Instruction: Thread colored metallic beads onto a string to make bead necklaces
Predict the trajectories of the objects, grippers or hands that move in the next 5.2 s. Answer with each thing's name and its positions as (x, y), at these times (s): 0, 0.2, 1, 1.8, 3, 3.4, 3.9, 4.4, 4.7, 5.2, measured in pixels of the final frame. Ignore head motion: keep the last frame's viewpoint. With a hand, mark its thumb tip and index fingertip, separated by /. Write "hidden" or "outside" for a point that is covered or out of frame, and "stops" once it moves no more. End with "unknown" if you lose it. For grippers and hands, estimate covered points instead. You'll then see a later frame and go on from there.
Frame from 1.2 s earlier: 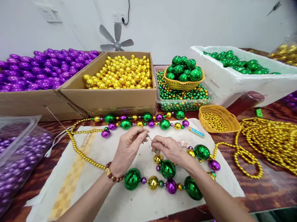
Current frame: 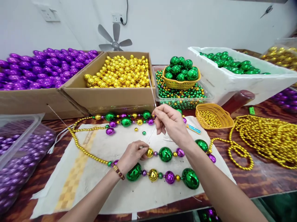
long thin beading needle: (153, 96) (149, 97) (149, 130) (137, 141) (134, 132) (146, 130) (144, 135) (137, 137) (137, 135) (119, 121)
purple metallic bead: (110, 131) (110, 131) (106, 132) (121, 127) (131, 131) (145, 130) (143, 134) (137, 138) (136, 136) (119, 130)
small gold bead: (136, 129) (136, 129) (136, 129) (136, 129) hidden hidden (130, 126) (126, 127) (133, 132) (124, 130)
left hand: (148, 148)/(150, 150) (146, 148)/(148, 149) (110, 135)/(111, 131) (119, 124)/(124, 127) (130, 130)/(138, 128) (135, 132)/(138, 130) (128, 126)/(132, 124) (124, 127)/(127, 122) (130, 131)/(134, 126) (122, 124)/(127, 123)
right hand: (156, 111)/(154, 116) (153, 113)/(151, 120) (154, 144)/(152, 146) (153, 153)/(150, 157) (149, 148)/(146, 152) (157, 142)/(154, 145) (154, 146)/(152, 151) (151, 149)/(150, 154) (148, 146)/(145, 150) (145, 138)/(142, 142)

